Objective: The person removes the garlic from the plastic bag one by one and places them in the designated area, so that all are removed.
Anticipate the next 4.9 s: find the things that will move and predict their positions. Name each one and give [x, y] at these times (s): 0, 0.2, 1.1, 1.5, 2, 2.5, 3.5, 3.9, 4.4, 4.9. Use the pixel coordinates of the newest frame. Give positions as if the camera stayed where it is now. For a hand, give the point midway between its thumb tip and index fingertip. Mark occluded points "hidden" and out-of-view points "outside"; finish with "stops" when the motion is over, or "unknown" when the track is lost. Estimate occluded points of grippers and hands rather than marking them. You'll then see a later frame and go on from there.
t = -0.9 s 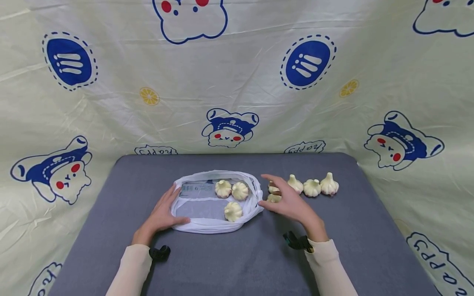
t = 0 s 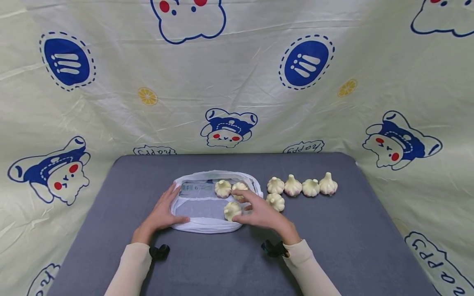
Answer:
white garlic bulb: [233, 212] [233, 212] [233, 211] [232, 211] [233, 212] [233, 210] [257, 192] [273, 188] [285, 184] [297, 189]
right hand: [241, 203] [240, 205] [240, 207] [240, 208] [240, 209] [243, 205] [269, 190] [283, 186] [296, 183] [307, 187]

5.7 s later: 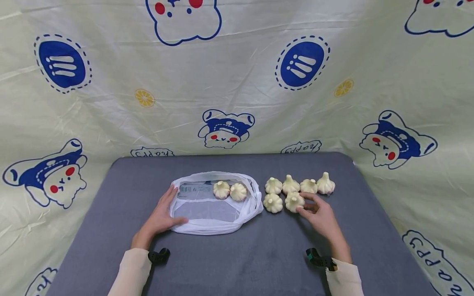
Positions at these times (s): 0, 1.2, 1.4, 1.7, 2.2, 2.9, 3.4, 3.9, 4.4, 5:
right hand: [305, 199] [303, 202] [302, 200] [303, 200] [303, 188] [268, 176] [247, 180] [235, 180] [229, 181] [228, 180]

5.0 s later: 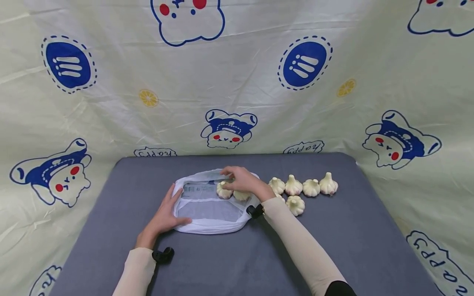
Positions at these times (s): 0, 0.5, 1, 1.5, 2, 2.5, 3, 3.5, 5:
white garlic bulb: [224, 190] [225, 190] [224, 191] [224, 191] [220, 191] [220, 188] [221, 186] [224, 185] [263, 188]
right hand: [230, 180] [231, 180] [231, 185] [232, 188] [229, 188] [229, 185] [231, 182] [235, 183] [276, 187]

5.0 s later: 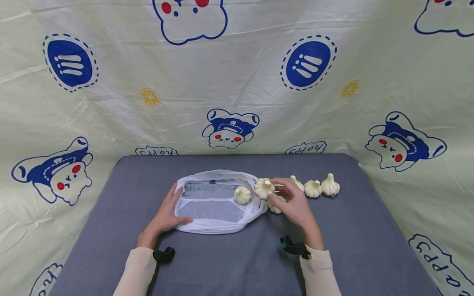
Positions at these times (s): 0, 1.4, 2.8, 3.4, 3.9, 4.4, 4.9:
white garlic bulb: [264, 188] [315, 197] [315, 206] stops
right hand: [277, 188] [326, 197] [327, 203] [326, 203] [326, 203] [327, 202] [332, 193]

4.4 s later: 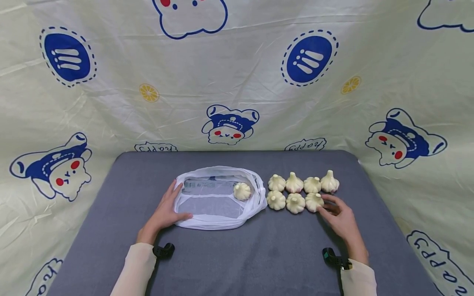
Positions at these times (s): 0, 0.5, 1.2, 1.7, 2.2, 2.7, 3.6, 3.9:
white garlic bulb: [242, 192] [242, 192] [242, 192] [242, 192] [242, 192] [243, 192] [234, 195] [233, 195]
right hand: [326, 199] [331, 190] [303, 187] [266, 181] [249, 179] [247, 184] [243, 194] [243, 194]

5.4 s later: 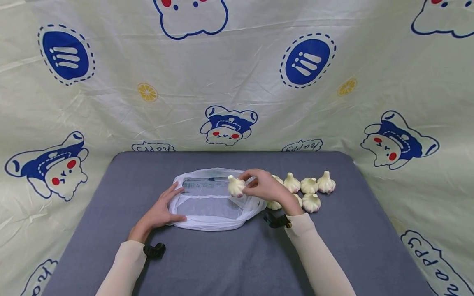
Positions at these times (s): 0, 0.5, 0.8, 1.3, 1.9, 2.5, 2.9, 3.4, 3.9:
white garlic bulb: [236, 187] [250, 182] [265, 182] [297, 179] [327, 185] [331, 193] [330, 198] [330, 199] hidden
right hand: [249, 186] [265, 183] [279, 182] [310, 180] [337, 187] [342, 193] [341, 198] [341, 199] unknown

